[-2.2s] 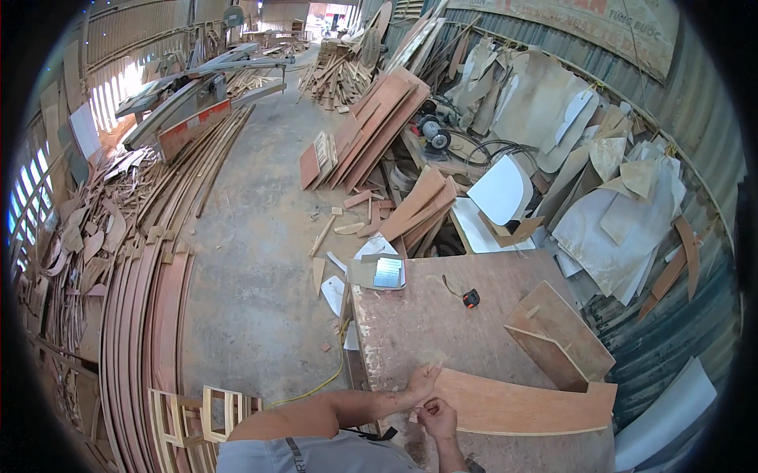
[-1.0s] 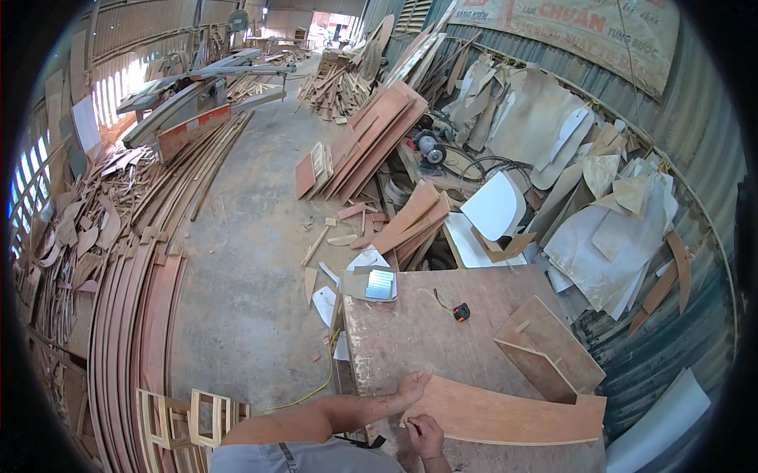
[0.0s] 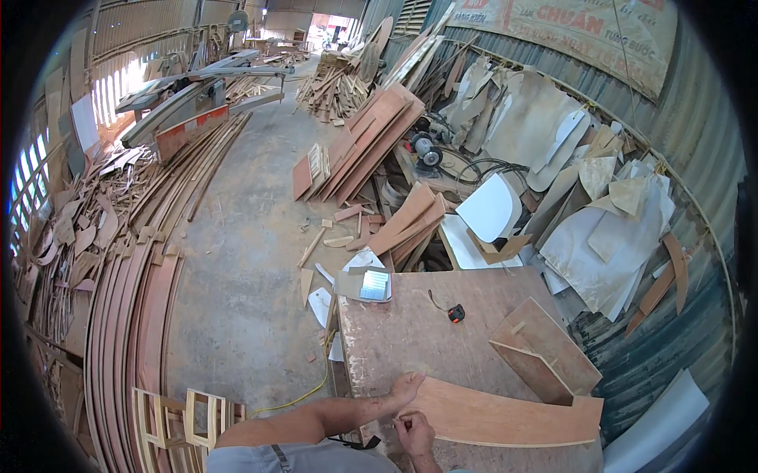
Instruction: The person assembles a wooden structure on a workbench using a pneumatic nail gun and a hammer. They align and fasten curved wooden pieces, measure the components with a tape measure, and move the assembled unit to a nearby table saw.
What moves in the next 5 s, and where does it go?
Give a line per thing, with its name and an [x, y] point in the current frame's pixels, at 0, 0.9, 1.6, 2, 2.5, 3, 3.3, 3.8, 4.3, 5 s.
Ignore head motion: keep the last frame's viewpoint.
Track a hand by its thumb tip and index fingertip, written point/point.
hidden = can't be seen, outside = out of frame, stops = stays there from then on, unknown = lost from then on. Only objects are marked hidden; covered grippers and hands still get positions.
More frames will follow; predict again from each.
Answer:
L-shaped plywood assembly: [502, 419] [503, 421] [501, 420] [498, 414] [490, 422] [495, 422] [496, 432] [482, 441] [512, 458] outside
plywood channel assembly with small blocks: [544, 349] [544, 349] [544, 349] [544, 349] [544, 349] [544, 349] [544, 349] [544, 349] [544, 349] [553, 371]
left hand: [424, 373]/[422, 386] [425, 377]/[421, 388] [425, 375]/[421, 387] [413, 373]/[412, 378] [413, 368]/[420, 380] [411, 372]/[416, 380] [414, 400]/[413, 396] [384, 417]/[386, 412] [414, 469]/[427, 463] [522, 360]/[516, 355]
right hand: [396, 422]/[404, 421] [402, 418]/[408, 419] [394, 425]/[404, 421] [394, 428]/[400, 422] [399, 446]/[412, 433] [381, 446]/[391, 428] [419, 471]/[431, 470] outside outside outside

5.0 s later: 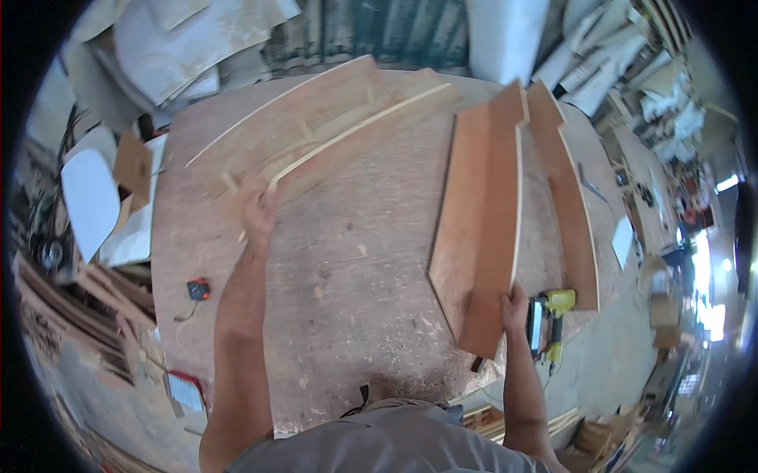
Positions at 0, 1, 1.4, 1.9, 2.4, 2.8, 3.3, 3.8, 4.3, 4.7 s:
L-shaped plywood assembly: [486, 219] [484, 234] stops
plywood channel assembly with small blocks: [314, 132] [389, 235] [298, 308] [322, 328] [324, 338] stops
orange and black tape measure: [198, 290] [198, 290] [198, 290] [198, 290] [200, 280] [205, 312] [332, 425] outside [231, 469] [228, 469]
left hand: [275, 189]/[267, 192] [314, 348]/[303, 328] [244, 448]/[239, 435] outside/[268, 463] [212, 277]/[189, 272] [220, 319]/[207, 300] [351, 434]/[319, 389] [207, 462]/[209, 466] [221, 451]/[224, 457] [217, 452]/[222, 458]
right hand: [504, 293]/[506, 279] [401, 317]/[405, 307] [345, 369]/[341, 373] [384, 311]/[382, 305] [430, 346]/[422, 343] [420, 335]/[415, 328] [342, 420]/[328, 409] [349, 221]/[353, 216] [363, 223]/[364, 219] [378, 220]/[381, 215]

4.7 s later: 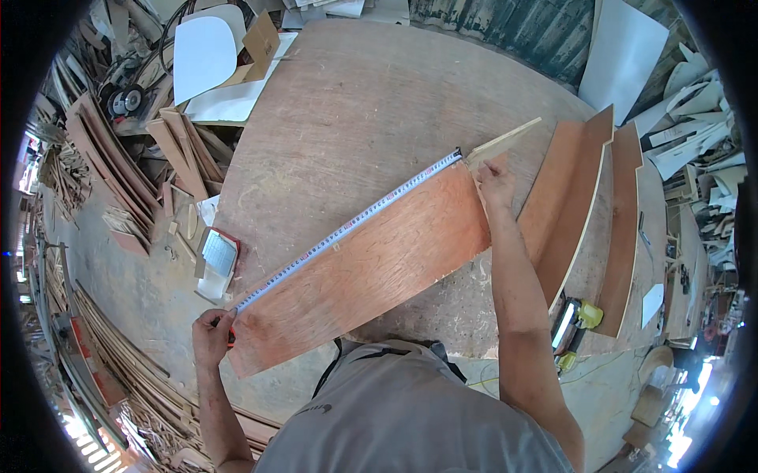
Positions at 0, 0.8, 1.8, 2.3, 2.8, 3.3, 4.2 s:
orange and black tape measure: [230, 337] [230, 338] [229, 338] [231, 335] [201, 339] [204, 326] [202, 325]
left hand: [231, 313]/[231, 322] [232, 314]/[233, 322] [231, 312]/[233, 321] [234, 310]/[234, 319] [203, 320]/[206, 328] [206, 314]/[209, 317] [205, 314]/[206, 317]
right hand: [480, 166]/[483, 164] [475, 161]/[475, 165] [469, 159]/[471, 163] [469, 157]/[473, 166] [487, 153]/[481, 156] [496, 151]/[492, 154] [498, 155]/[497, 158]

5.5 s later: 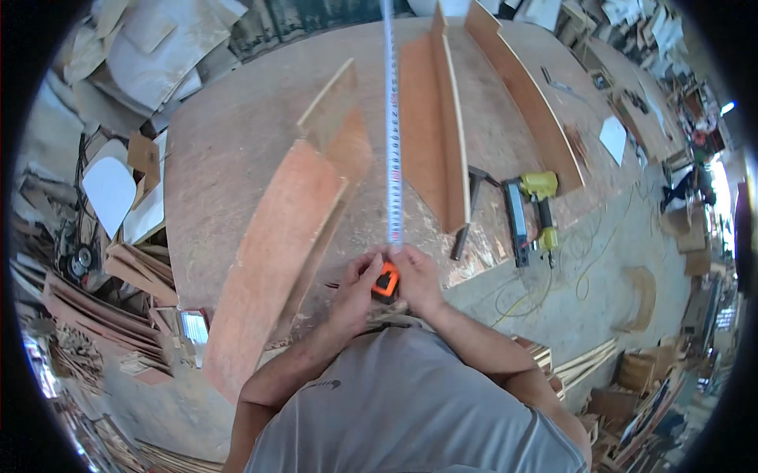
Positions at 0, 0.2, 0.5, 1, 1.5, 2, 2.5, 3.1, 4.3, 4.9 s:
L-shaped plywood assembly: [432, 128] [432, 128] [433, 106] [431, 110] [433, 119] [433, 138] [433, 141] [430, 140] [435, 120] [435, 120]
orange and black tape measure: [385, 281] [461, 299] [489, 307] [464, 312] [459, 317] [459, 307] [457, 305] [457, 308] [456, 308] [463, 308]
left hand: [372, 258]/[379, 256] [428, 215]/[433, 213] [459, 150]/[467, 154] [481, 149]/[472, 134] [477, 150]/[467, 137] [478, 147]/[468, 135] [477, 146]/[469, 137] [475, 144]/[463, 135] [328, 265]/[308, 253] [290, 258]/[295, 240]
right hand: [393, 251]/[382, 260] [457, 273]/[448, 283] [488, 288]/[482, 294] [476, 301]/[470, 300] [475, 308]/[468, 312] [477, 299]/[469, 303] stops

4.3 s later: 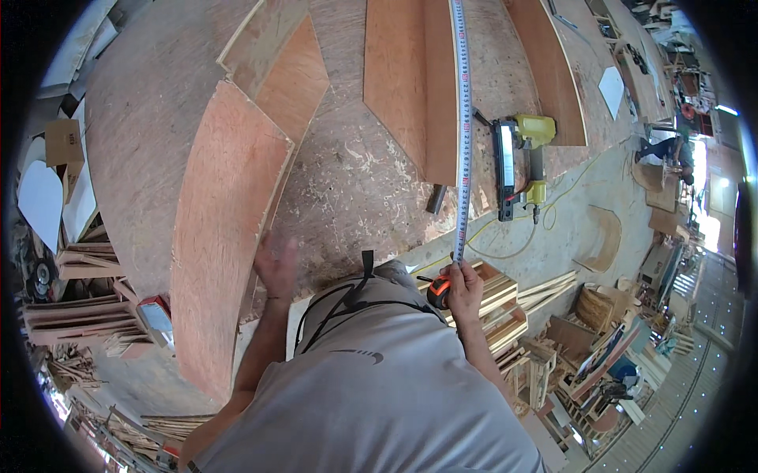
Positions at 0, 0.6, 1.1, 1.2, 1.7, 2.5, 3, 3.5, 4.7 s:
plywood channel assembly with small blocks: [239, 177] [237, 170] [185, 71] [178, 99] stops
orange and black tape measure: [439, 291] [446, 291] [460, 295] [454, 287] [404, 272] [258, 263] [258, 263] [258, 263] [229, 294]
left hand: [281, 237]/[255, 220] [235, 245]/[237, 214] [236, 24]/[247, 35] [315, 34]/[305, 34] [398, 227]/[392, 207] [313, 259]/[292, 250] outside outside [205, 319]/[211, 282]
right hand: [454, 264]/[445, 266] [459, 269]/[451, 265] [475, 258]/[467, 258] [463, 251]/[458, 245] [418, 203]/[402, 191] [425, 257]/[423, 247] [319, 314]/[320, 301] [273, 258]/[280, 234] [203, 317]/[213, 275]

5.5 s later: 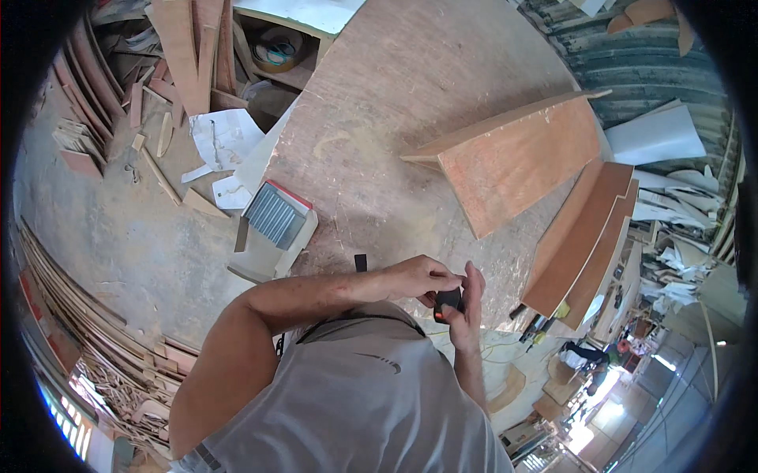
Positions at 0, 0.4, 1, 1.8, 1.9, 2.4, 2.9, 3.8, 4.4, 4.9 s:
orange and black tape measure: [447, 304] [439, 304] [455, 311] [481, 280] [481, 284] [482, 283] [482, 283] [477, 281] [428, 314] [405, 254]
open cardboard box of nail strips: [272, 227] [272, 227] [272, 227] [272, 227] [272, 227] [272, 227] [272, 227] [272, 227] [273, 215] [318, 173]
left hand: [459, 281]/[454, 290] [430, 260]/[423, 261] [428, 153]/[432, 155] [425, 123]/[430, 127] [425, 121]/[429, 125] [432, 132]/[431, 131] [431, 132]/[432, 131] [427, 134]/[428, 133] [278, 235]/[247, 207] [313, 186]/[281, 167]
right hand: [441, 308]/[469, 264] [439, 303]/[448, 277] [469, 292]/[461, 290] [490, 256]/[487, 252] [492, 262]/[489, 256] [492, 260]/[489, 254] [492, 261]/[489, 255] [488, 259]/[486, 255] [440, 295]/[446, 289] [408, 243]/[405, 248]

